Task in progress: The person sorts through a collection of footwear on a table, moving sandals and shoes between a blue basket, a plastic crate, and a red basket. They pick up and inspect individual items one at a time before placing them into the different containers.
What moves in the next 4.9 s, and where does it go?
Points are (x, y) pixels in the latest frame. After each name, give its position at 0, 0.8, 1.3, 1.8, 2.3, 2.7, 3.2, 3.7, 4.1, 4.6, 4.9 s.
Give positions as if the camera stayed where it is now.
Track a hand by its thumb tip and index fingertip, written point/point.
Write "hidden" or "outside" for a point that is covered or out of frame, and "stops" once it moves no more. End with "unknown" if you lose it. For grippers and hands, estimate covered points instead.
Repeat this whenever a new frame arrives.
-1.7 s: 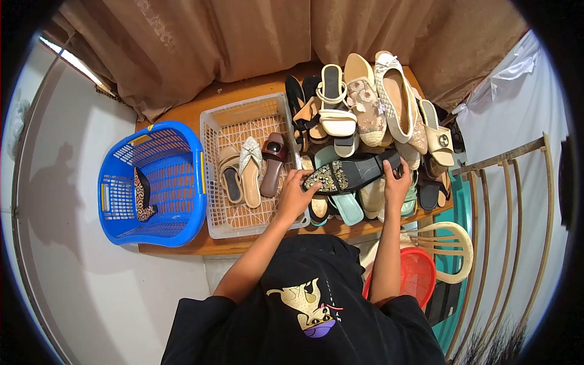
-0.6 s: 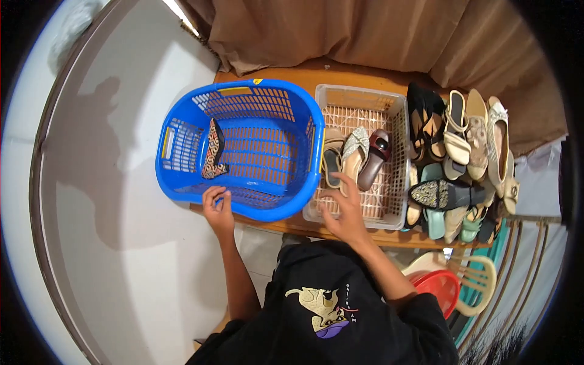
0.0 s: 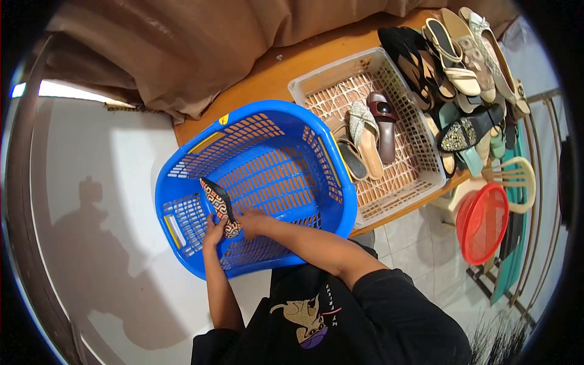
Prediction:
geometric patterned shoe: (220, 207) (209, 195) (373, 134) (362, 143) (354, 146) stops
pair of white ballet flats with bows: (493, 55) (493, 55) (493, 55) (493, 55) (493, 55) (493, 55) (493, 55) (494, 51) (510, 56) (529, 108) (521, 174)
left hand: (224, 216)/(214, 214) (232, 216)/(228, 202) (404, 163)/(384, 149) (385, 188)/(370, 174) (407, 200)/(403, 198) (418, 199)/(412, 198) (512, 97)/(512, 87) (518, 69)/(503, 55) (525, 71)/(511, 46) (538, 123)/(528, 98) (531, 181)/(519, 143)
right hand: (247, 234)/(235, 215) (258, 229)/(253, 200) (394, 176)/(394, 154) (401, 198)/(397, 173) (416, 202)/(415, 195) (457, 211)/(454, 195) (522, 85)/(524, 72) (502, 57)/(497, 38) (520, 61)/(510, 42) (540, 121)/(538, 102) (529, 190)/(531, 167)

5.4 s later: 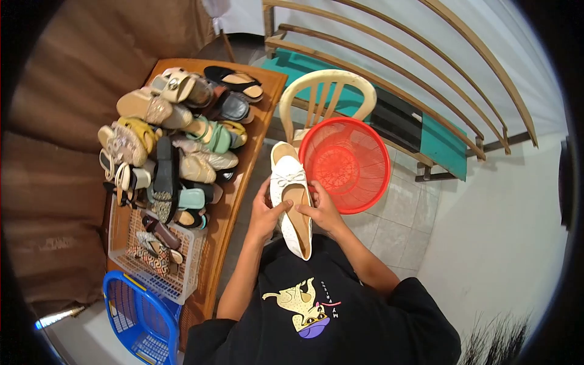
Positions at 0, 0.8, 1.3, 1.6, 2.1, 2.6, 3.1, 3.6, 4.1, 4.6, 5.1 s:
pair of white ballet flats with bows: (292, 199) (326, 184) (310, 171) (305, 165) (324, 160) (317, 168) (317, 169) (314, 171) (311, 173) stops
round red plastic basket: (345, 165) (341, 168) (337, 169) (330, 168) (330, 160) stops
left hand: (292, 202)/(278, 175) (328, 182)/(316, 173) (310, 170)/(300, 163) (304, 163)/(297, 157) (324, 158)/(317, 154) (314, 168)/(304, 165) (315, 169)/(305, 163) (311, 168)/(302, 163) (307, 172)/(302, 171) (306, 173)/(303, 173) (307, 171)/(298, 170)
right hand: (296, 207)/(302, 183) (384, 180)/(394, 172) (380, 180)/(387, 168) (373, 176)/(380, 166) (338, 155)/(337, 146) (322, 162)/(321, 155) (321, 167)/(321, 159) (318, 169)/(319, 160) (314, 170)/(315, 162) stops

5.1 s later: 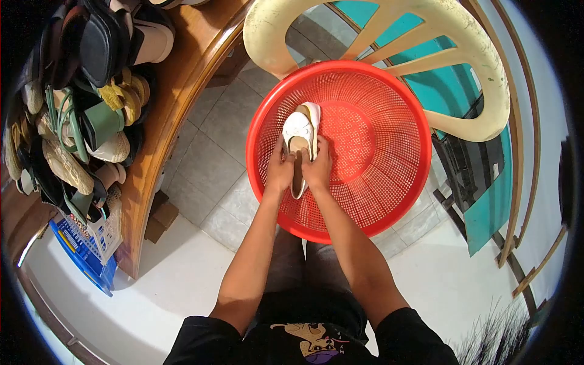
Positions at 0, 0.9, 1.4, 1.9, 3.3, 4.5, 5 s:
pair of beige floral mules: hidden hidden hidden hidden hidden (172, 322) (350, 248)
left hand: (293, 153)/(282, 137) (296, 168)/(287, 149) (256, 214)/(253, 195) (177, 260)/(176, 244) unknown
right hand: (304, 150)/(317, 137) (303, 172)/(314, 154) (292, 209)/(300, 190) (254, 243)/(254, 226) unknown

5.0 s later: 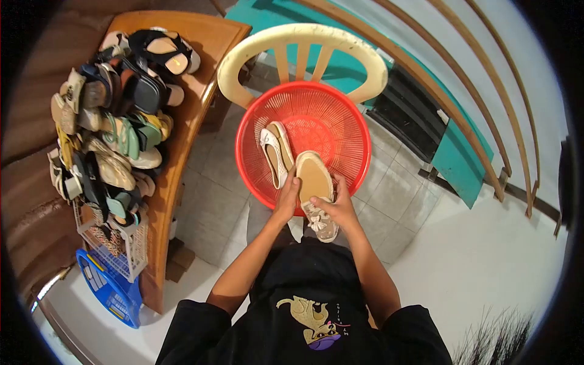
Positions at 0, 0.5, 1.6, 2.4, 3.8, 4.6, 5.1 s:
pair of beige floral mules: (317, 195) (308, 153) (298, 145) (296, 145) (298, 144) (280, 154) (280, 154)
left hand: (297, 176)/(296, 163) (287, 158)/(264, 143) (284, 150)/(265, 146) (285, 151)/(265, 145) (287, 153)/(265, 145) (267, 190)/(254, 172) (149, 196)/(143, 185)
right hand: (311, 198)/(329, 175) (306, 145)/(315, 142) (293, 140)/(299, 137) (291, 143)/(304, 134) (292, 143)/(305, 135) (297, 173)/(298, 165) (217, 158)/(219, 151)

